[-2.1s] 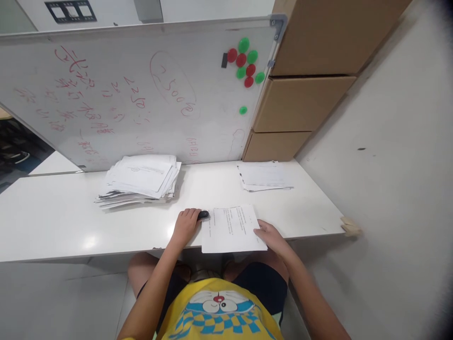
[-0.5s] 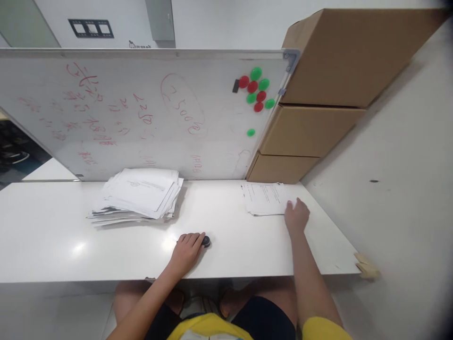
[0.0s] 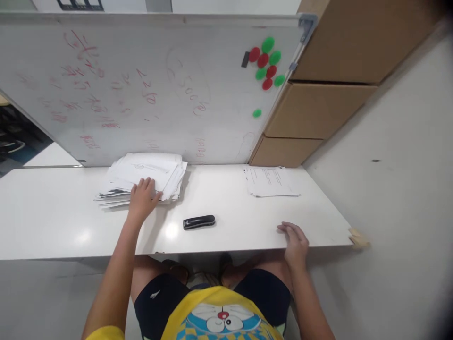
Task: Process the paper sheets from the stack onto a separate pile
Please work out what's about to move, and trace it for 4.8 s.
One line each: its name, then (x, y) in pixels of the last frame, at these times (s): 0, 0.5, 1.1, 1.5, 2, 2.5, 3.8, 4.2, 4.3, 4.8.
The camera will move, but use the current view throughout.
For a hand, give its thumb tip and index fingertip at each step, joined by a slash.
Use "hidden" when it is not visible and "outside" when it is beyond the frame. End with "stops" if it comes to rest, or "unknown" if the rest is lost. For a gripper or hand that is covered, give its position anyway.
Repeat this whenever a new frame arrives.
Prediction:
white sheets with long printed lines: (147, 172) (168, 187) (253, 235) (252, 230) (254, 224) (242, 228) (236, 232) (271, 202) (278, 186) (273, 180)
left hand: (160, 191)/(155, 180) (171, 208)/(175, 202) (223, 251)/(232, 238) (227, 229)/(225, 218) (220, 228)/(220, 216) (206, 222)/(210, 212) (204, 221)/(212, 213) (204, 220)/(212, 212) (204, 220)/(212, 213) (177, 202)/(175, 191)
right hand: (288, 227)/(283, 225) (260, 231)/(253, 228) (276, 245)/(272, 241) (281, 235)/(277, 231) (282, 232)/(276, 231) (265, 228)/(262, 225) (257, 230)/(253, 228) (295, 203)/(291, 200) (302, 188)/(297, 186) (326, 203)/(324, 196)

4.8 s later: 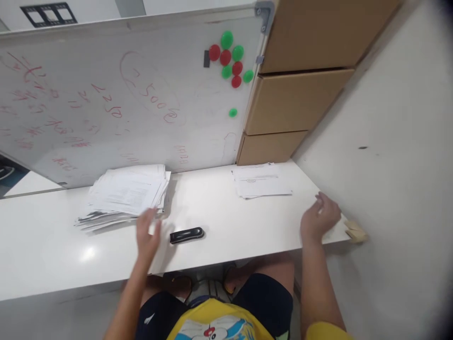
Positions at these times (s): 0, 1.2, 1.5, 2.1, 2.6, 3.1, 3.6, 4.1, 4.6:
white sheets with dense print: (129, 190) (233, 246) (258, 254) (260, 235) (257, 234) (234, 245) (233, 244) (227, 246) (225, 246)
left hand: (161, 220)/(158, 207) (238, 292)/(247, 275) (230, 261)/(217, 237) (224, 237)/(227, 233) (225, 239)/(228, 234) (195, 237)/(196, 230) stops
right hand: (319, 201)/(317, 192) (249, 258)/(246, 247) (277, 265)/(270, 249) (283, 236)/(279, 231) (286, 238)/(282, 231) (257, 240)/(256, 235) (257, 240)/(256, 235) (249, 240)/(247, 236) (247, 237)/(244, 233)

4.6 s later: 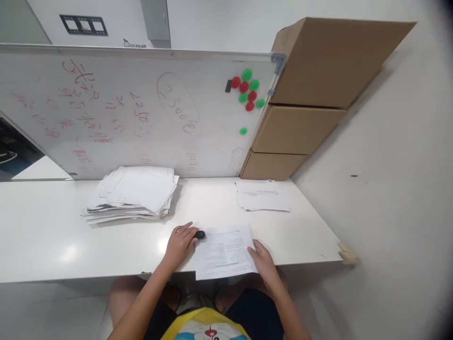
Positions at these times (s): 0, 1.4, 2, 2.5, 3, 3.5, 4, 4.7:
black stapler: (195, 234) (186, 239) stops
white sheets with dense print: (224, 252) (262, 194) stops
blank white sheets: (142, 188) (138, 187) (139, 189) (140, 194) (213, 246) (256, 246) (249, 241) (248, 252)
left hand: (196, 237)/(201, 231) (156, 209)/(148, 197) (160, 217)/(161, 209) (146, 220)/(154, 208) (215, 278)/(229, 265) (219, 241)/(220, 236) (206, 235)/(208, 235) (219, 258)/(221, 250)
right hand: (246, 246)/(243, 241) (259, 246)/(249, 244) (235, 255)/(224, 261) (232, 248)/(224, 256) (238, 250)/(235, 241) (270, 248)/(267, 240) (280, 247)/(274, 242) (266, 250)/(266, 242)

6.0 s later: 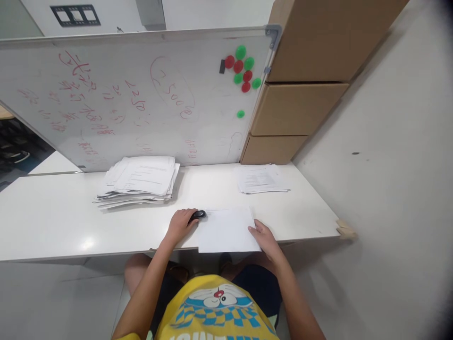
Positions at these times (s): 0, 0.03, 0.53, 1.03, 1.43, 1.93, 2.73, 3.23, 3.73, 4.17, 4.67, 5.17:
blank white sheets: (228, 230) (228, 229) (226, 226) (256, 198) (259, 180) stops
white sheets with sparse print: (143, 176) (143, 176) (143, 176) (143, 176) (142, 174) (176, 193) (253, 229) (247, 219) (247, 222) (236, 227) (235, 229) (233, 229)
left hand: (197, 219)/(197, 212) (197, 219)/(197, 212) (198, 219)/(200, 213) (196, 220)/(199, 211) (167, 197)/(166, 184) (181, 214)/(194, 202) (164, 190)/(165, 188) (261, 257)/(262, 240) (217, 216)/(218, 211) (196, 214)/(198, 206) (200, 219)/(198, 217) (201, 222)/(200, 218)
right hand: (248, 226)/(245, 222) (247, 226)/(244, 222) (247, 224)/(244, 221) (276, 202)/(273, 199) (274, 177)/(280, 170) (244, 220)/(240, 219) (264, 235)/(264, 229) (264, 227)/(261, 222) (266, 227)/(265, 218) (256, 229)/(253, 224) (250, 229)/(249, 226) (249, 229)/(247, 226)

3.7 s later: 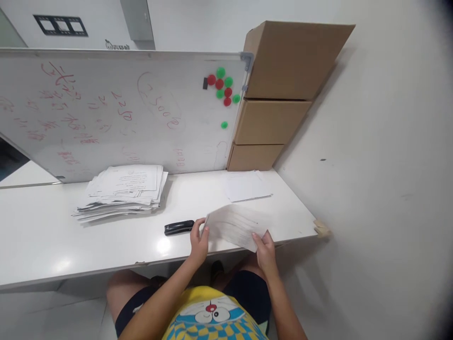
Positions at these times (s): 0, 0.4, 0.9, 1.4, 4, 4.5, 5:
white sheets with sparse print: (235, 226) (225, 232) (224, 234) (222, 234) (250, 185) stops
left hand: (206, 222)/(207, 217) (185, 221)/(187, 213) (189, 226)/(188, 224) (190, 229)/(189, 225) unknown
right hand: (253, 229)/(252, 221) (243, 232)/(240, 227) (238, 232)/(237, 229) (237, 232)/(235, 230) (153, 186)/(152, 181) (147, 186)/(147, 180) (169, 184)/(169, 184)

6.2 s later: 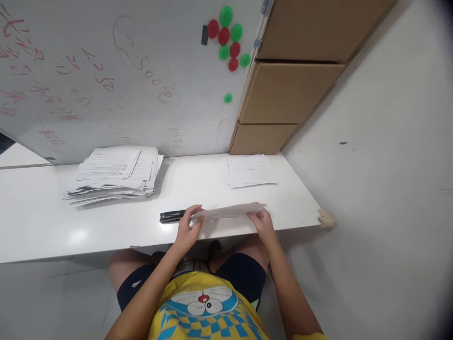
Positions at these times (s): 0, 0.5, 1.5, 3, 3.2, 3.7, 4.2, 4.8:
white sheets with text and emblem: (228, 212) (234, 223) (218, 226) (249, 189) (248, 168) (244, 170) (247, 168) (246, 172)
white printed form sheet: (112, 163) (112, 163) (112, 163) (112, 163) (112, 163) (112, 163) (112, 163) (99, 167)
left hand: (202, 218)/(201, 208) (201, 224)/(204, 213) (179, 218)/(179, 211) (180, 216)/(185, 207) (178, 216)/(183, 205) (237, 194)/(227, 175) (232, 183)/(226, 169) (107, 177)/(107, 175)
right hand: (246, 214)/(246, 210) (256, 229)/(253, 227) (237, 222)/(231, 214) (272, 186)/(268, 179) (269, 167)/(268, 162) (266, 170)/(265, 165) (265, 171)/(267, 166) (281, 198)/(282, 193)

